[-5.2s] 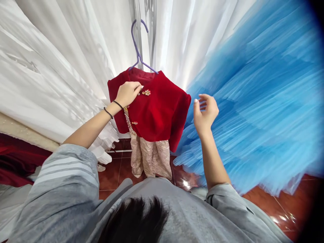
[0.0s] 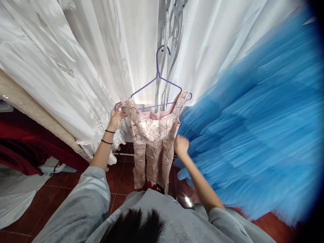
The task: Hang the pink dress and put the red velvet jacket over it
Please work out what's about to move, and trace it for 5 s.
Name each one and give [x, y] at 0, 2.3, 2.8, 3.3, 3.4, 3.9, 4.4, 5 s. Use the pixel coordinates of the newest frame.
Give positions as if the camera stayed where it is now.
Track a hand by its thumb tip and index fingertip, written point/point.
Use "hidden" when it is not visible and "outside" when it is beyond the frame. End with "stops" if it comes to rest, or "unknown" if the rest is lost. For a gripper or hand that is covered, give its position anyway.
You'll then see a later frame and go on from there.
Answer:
pink brocade dress: [154, 140] hidden [154, 171] [151, 167] [150, 153] [148, 143] [150, 136] [163, 133]

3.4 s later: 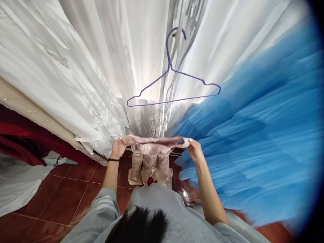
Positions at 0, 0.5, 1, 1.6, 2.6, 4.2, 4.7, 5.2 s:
red velvet jacket: [151, 180] [151, 180] [151, 180] [151, 180] [151, 180] [151, 180] [151, 180] [154, 174]
pink brocade dress: [152, 157] [149, 148] [155, 139] [175, 136] [170, 133] [162, 141] [159, 135] [159, 135]
left hand: [123, 138]/[127, 137] [124, 119]/[120, 116] [129, 102]/[125, 95] [140, 107]/[136, 107] [126, 99]/[122, 91] [134, 153]/[130, 153] unknown
right hand: [187, 140]/[185, 141] [181, 126]/[183, 120] [180, 124]/[182, 118] [195, 127]/[197, 123] [198, 94]/[202, 95] [178, 153]/[179, 154] unknown

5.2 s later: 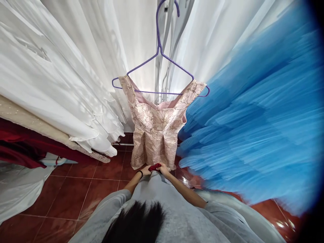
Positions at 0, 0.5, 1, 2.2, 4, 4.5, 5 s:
red velvet jacket: [154, 167] [163, 154] [182, 148] [145, 152] hidden hidden [160, 97]
right hand: [152, 165]/[156, 168] [165, 143]/[165, 141] [210, 108]/[201, 105] [167, 125]/[166, 124] unknown

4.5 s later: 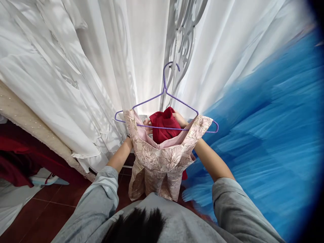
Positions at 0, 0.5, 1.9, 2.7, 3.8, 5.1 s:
red velvet jacket: hidden [164, 123] [156, 118] [160, 125] [157, 125] [150, 131]

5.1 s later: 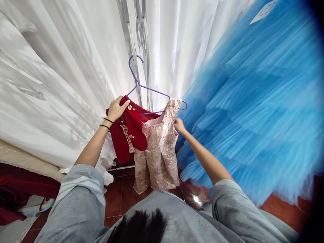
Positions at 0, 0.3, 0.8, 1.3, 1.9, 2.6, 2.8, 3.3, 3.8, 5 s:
red velvet jacket: [134, 127] [145, 123] [149, 121] [156, 112] [148, 124] [148, 116] [150, 121] [148, 121] [148, 120] [151, 123]
left hand: [129, 101]/[126, 104] [129, 102]/[125, 104] [129, 102]/[126, 104] [124, 100]/[122, 109] [123, 101]/[123, 107] [155, 86]/[153, 91] [153, 93]/[149, 98] [133, 112]/[139, 112] [140, 106]/[141, 109] [133, 132]/[133, 131]

